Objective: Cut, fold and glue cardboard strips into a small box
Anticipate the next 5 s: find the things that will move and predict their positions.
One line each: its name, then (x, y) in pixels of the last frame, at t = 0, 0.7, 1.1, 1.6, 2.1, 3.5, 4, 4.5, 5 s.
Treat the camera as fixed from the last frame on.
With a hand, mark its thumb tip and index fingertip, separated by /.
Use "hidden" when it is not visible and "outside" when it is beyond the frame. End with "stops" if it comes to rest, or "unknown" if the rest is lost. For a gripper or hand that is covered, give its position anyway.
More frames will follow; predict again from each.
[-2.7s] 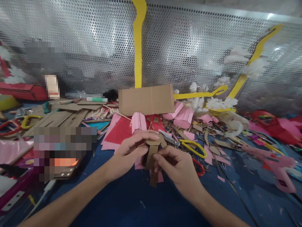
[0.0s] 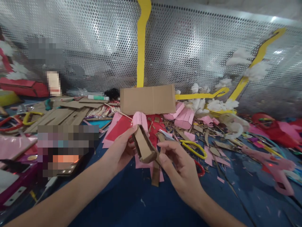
small hexagonal cardboard box: (144, 144) (148, 145) (157, 136) (159, 138) (156, 129) (161, 135) (160, 137) (159, 141) (159, 140)
left hand: (140, 126)/(144, 130) (142, 129)/(143, 128) (144, 131)/(145, 127) (149, 138)/(147, 136) (143, 130)/(145, 131) (151, 139)/(149, 128) (148, 133)/(144, 133) (147, 135)/(141, 139) (147, 134)/(143, 136)
right hand: (162, 154)/(159, 148) (153, 159)/(157, 138) (170, 138)/(168, 133) (175, 134)/(171, 133) (180, 131)/(176, 129) (176, 135)/(174, 129) (177, 134)/(173, 137) (174, 133)/(168, 140) (174, 133)/(168, 139)

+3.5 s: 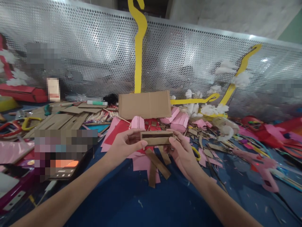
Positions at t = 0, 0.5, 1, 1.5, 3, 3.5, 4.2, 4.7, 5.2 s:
small hexagonal cardboard box: (157, 138) (156, 140) (155, 144) (155, 143) (132, 126) (133, 126) (140, 131) (142, 141) (144, 148)
pink hot glue gun: (260, 163) (260, 163) (260, 163) (260, 163) (260, 163) (267, 156) (223, 142) (185, 131) (187, 141)
left hand: (148, 142)/(146, 132) (145, 137)/(142, 136) (144, 139)/(139, 143) (144, 137)/(141, 140) (139, 130)/(133, 117) (139, 128)/(134, 120) (145, 132)/(143, 127) (143, 131)/(144, 139) (147, 136)/(150, 142)
right hand: (170, 138)/(169, 132) (171, 137)/(168, 140) (169, 136)/(164, 143) (169, 136)/(164, 142) (264, 176)/(270, 177) (262, 163)/(267, 172) unknown

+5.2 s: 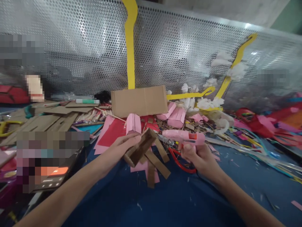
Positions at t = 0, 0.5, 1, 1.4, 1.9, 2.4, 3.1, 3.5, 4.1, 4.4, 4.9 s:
small hexagonal cardboard box: (141, 148) (141, 149) (142, 150) (141, 150) (141, 149) (141, 148) (140, 147) (141, 150) (140, 148) (139, 147) (137, 142)
left hand: (143, 135)/(147, 141) (144, 136)/(146, 141) (145, 137)/(147, 143) (144, 137)/(145, 144) (144, 136)/(147, 139) (143, 135)/(148, 139) (142, 134)/(147, 139) (145, 138)/(148, 141) (143, 136)/(148, 141) (141, 135)/(147, 141) (136, 131)/(143, 140)
right hand: (184, 144)/(182, 156) (184, 143)/(183, 154) (184, 143)/(185, 154) (183, 143)/(187, 156) (183, 143)/(186, 156) (183, 144)/(191, 158) (183, 145)/(193, 158) (183, 144)/(188, 158) stops

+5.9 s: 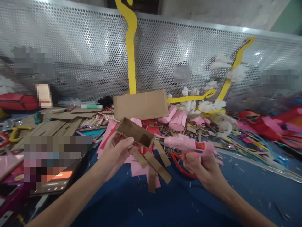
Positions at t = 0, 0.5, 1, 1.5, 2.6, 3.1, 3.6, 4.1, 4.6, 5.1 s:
pink hot glue gun: (190, 146) (189, 147) (189, 147) (190, 146) (190, 148) hidden hidden (191, 146) (192, 141) (256, 141)
left hand: (136, 137)/(132, 131) (136, 136)/(132, 126) (135, 137)/(130, 132) (136, 137)/(132, 132) (135, 137)/(132, 131) (135, 137)/(132, 130) (135, 137)/(133, 130) (135, 137)/(132, 132) (134, 135)/(133, 130) (137, 136)/(129, 138)
right hand: (186, 152)/(183, 162) (185, 155)/(189, 168) (185, 154)/(191, 168) (185, 154)/(187, 166) (185, 156)/(189, 170) unknown

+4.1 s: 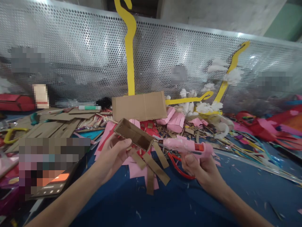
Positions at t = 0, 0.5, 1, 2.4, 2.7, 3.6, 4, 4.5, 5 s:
small hexagonal cardboard box: (134, 135) (133, 135) (135, 136) (135, 136) (130, 131) (137, 146) (146, 157) (147, 165) (148, 165)
pink hot glue gun: (188, 147) (189, 143) (252, 142) (257, 159) stops
brown cardboard strip: (157, 169) (157, 169) (157, 169) (157, 169) (157, 169) (165, 152) (160, 160) (152, 170) (152, 170)
left hand: (133, 139)/(130, 134) (133, 137)/(132, 132) (135, 138)/(127, 140) (136, 139)/(131, 137) (131, 134)/(128, 130) (140, 148)/(141, 134) (145, 157)/(150, 138) (144, 165)/(152, 143) (145, 167)/(154, 144)
right hand: (184, 155)/(190, 169) (185, 149)/(185, 163) (249, 143)/(252, 160) (275, 181)/(277, 179) (189, 204)/(179, 194) (168, 157)/(166, 159) (163, 157)/(166, 166) (154, 168)/(157, 178) (155, 168)/(157, 178)

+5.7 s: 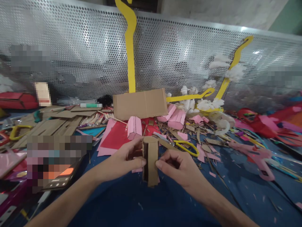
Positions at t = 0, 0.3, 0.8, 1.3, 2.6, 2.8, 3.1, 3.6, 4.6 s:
small hexagonal cardboard box: (150, 160) (149, 157) (147, 149) (151, 155) (152, 156) (152, 156) (147, 144) (148, 146) (143, 152)
brown cardboard strip: (153, 163) (152, 156) (148, 142) (150, 144) (151, 144) (150, 144) (150, 141) (150, 145) (151, 152)
left hand: (147, 161)/(155, 140) (147, 152)/(152, 141) (142, 141)/(148, 141) (145, 145)/(151, 146) (146, 146)/(152, 147) (145, 146)/(151, 147) (144, 142)/(143, 136) (146, 147)/(145, 130) (144, 149)/(145, 133)
right hand: (156, 162)/(161, 170) (165, 150)/(164, 155) (162, 164)/(157, 149) (153, 174)/(155, 146) (156, 170)/(153, 153) (155, 172)/(153, 153) (164, 157)/(159, 137) (156, 160)/(149, 147) (151, 168)/(147, 149)

